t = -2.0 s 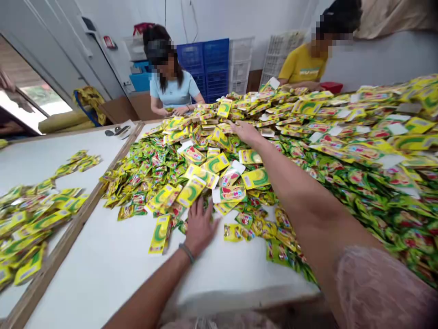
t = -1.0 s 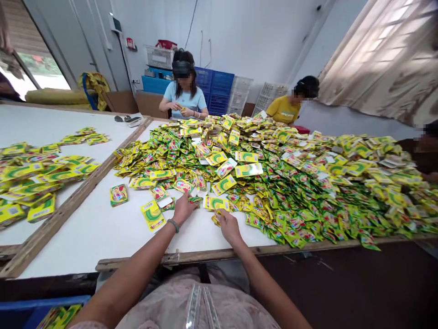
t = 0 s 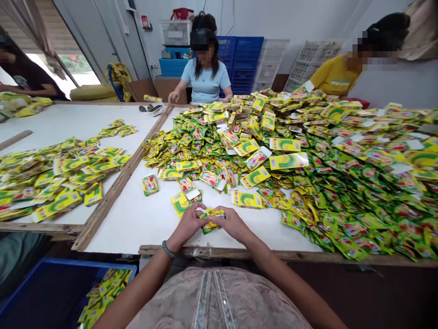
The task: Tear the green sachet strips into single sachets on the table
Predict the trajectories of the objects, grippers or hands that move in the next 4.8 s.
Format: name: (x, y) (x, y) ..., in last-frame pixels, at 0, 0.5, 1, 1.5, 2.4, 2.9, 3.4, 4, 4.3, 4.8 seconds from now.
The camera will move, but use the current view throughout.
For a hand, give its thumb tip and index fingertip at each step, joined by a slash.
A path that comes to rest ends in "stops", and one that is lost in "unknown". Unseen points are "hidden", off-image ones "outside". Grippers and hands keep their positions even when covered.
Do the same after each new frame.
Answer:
yellow-green carton: (181, 205) (188, 212) (199, 217) (204, 218) (205, 218) (192, 222) hidden hidden hidden hidden
yellow-green carton: (247, 199) (247, 199) (247, 199) (247, 199) (247, 199) (247, 199) (230, 203) (230, 218) (217, 216) (214, 213)
bunch of green and yellow sachets: (212, 219) (215, 209) (219, 199) (220, 196) (215, 202) hidden hidden hidden hidden hidden
bunch of yellow and green sachets: hidden hidden hidden hidden hidden hidden hidden hidden (253, 196) (237, 203)
left hand: (211, 217)/(206, 210) (179, 213)/(191, 205) (202, 210)/(203, 207) (210, 211)/(211, 203) (211, 207)/(212, 201) (202, 208)/(201, 202) unknown
right hand: (211, 215)/(210, 213) (218, 207)/(217, 204) (223, 196)/(219, 192) (219, 198)/(219, 194) (220, 198)/(218, 199) (204, 210)/(205, 198) (233, 211)/(230, 198) (270, 200)/(260, 189) (254, 199)/(251, 193) (238, 196)/(244, 191)

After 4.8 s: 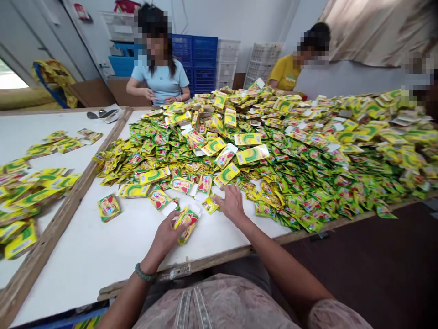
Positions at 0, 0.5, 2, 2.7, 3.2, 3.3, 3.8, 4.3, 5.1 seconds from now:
yellow-green carton: (186, 224) (184, 223) (180, 228) (172, 231) (170, 232) (170, 228) (163, 236) (97, 209) hidden
bunch of yellow and green sachets: (211, 205) (201, 204) (197, 209) (190, 212) hidden hidden hidden hidden hidden
left hand: (191, 221)/(185, 216) (187, 217)/(188, 213) (186, 220)/(187, 213) (183, 220)/(183, 212) (181, 219)/(181, 212) (180, 218)/(179, 211) (168, 223)/(168, 214) (126, 205)/(123, 198) (195, 206)/(192, 208)
right hand: (211, 197)/(217, 190) (204, 201)/(210, 203) (199, 205)/(204, 208) (191, 212)/(189, 208) (187, 214)/(188, 204) (189, 212)/(190, 202) (183, 218)/(186, 202) (233, 200)/(227, 194) (196, 204)/(194, 202)

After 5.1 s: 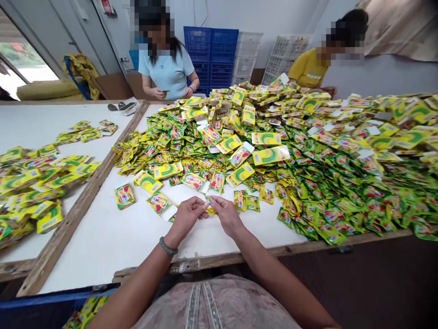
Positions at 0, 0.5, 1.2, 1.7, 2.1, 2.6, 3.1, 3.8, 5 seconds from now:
yellow-green carton: (159, 203) (159, 203) (159, 203) (159, 203) (159, 203) (154, 212) (185, 214) (196, 216) (189, 220)
bunch of yellow sachets: (210, 207) (201, 210) (206, 210) (207, 207) (200, 213) (204, 210) (206, 196) (207, 197) (205, 202)
green sachet: hidden hidden (181, 215) (198, 216) (194, 220) (201, 214) (201, 199) (204, 200) (201, 205)
left hand: (208, 204)/(205, 205) (197, 205)/(195, 208) (178, 220)/(182, 205) (205, 218)/(203, 215) (201, 218)/(200, 219) (146, 218)/(159, 201) (188, 211)/(182, 207) (202, 214)/(202, 207) (196, 211)/(200, 202)
right hand: (210, 201)/(207, 199) (203, 203)/(203, 202) (206, 208)/(209, 208) (205, 206)/(207, 208) (201, 212)/(200, 212) (205, 208)/(205, 208) (205, 196)/(206, 191) (203, 197)/(204, 195) (203, 200)/(202, 199)

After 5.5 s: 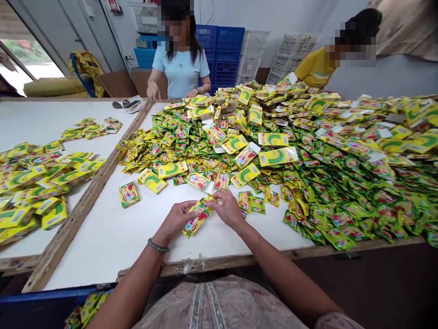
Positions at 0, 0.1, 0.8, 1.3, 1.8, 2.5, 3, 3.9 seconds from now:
yellow-green carton: (222, 182) (222, 182) (222, 182) (222, 182) (218, 184) (205, 214) (204, 211) (200, 215)
small green sachet bunch: hidden hidden hidden hidden hidden (246, 203) (238, 195) (214, 199)
left hand: (202, 212)/(203, 202) (202, 212)/(203, 203) (202, 212)/(204, 206) (198, 209)/(197, 206) (138, 192)/(123, 173) (207, 215)/(205, 208) (205, 207)/(203, 204) (202, 207)/(202, 203)
right hand: (206, 202)/(212, 202) (204, 202)/(209, 202) (202, 207)/(197, 213) (195, 215)/(193, 213) (228, 197)/(217, 186) (243, 203)/(244, 200) (239, 193)/(245, 193) (212, 198)/(217, 202)

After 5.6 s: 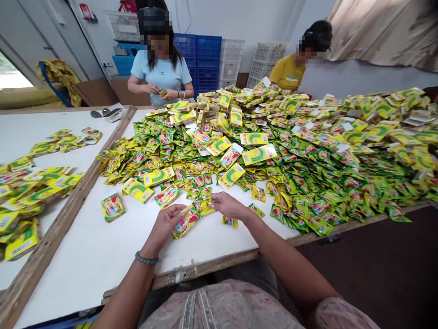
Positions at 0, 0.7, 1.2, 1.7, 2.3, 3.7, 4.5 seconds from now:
yellow-green carton: (186, 221) (183, 220) (176, 226) hidden hidden hidden hidden
yellow sachets: hidden hidden hidden (192, 186) (187, 199) (190, 200) (197, 196)
green sachet: hidden hidden hidden (176, 227) (176, 227) (172, 208) (178, 205)
left hand: (187, 213)/(188, 209) (187, 213)/(185, 206) (182, 216)/(180, 209) (59, 198)/(33, 195) (185, 199)/(183, 201) (178, 204)/(171, 204) (183, 205)/(177, 199)

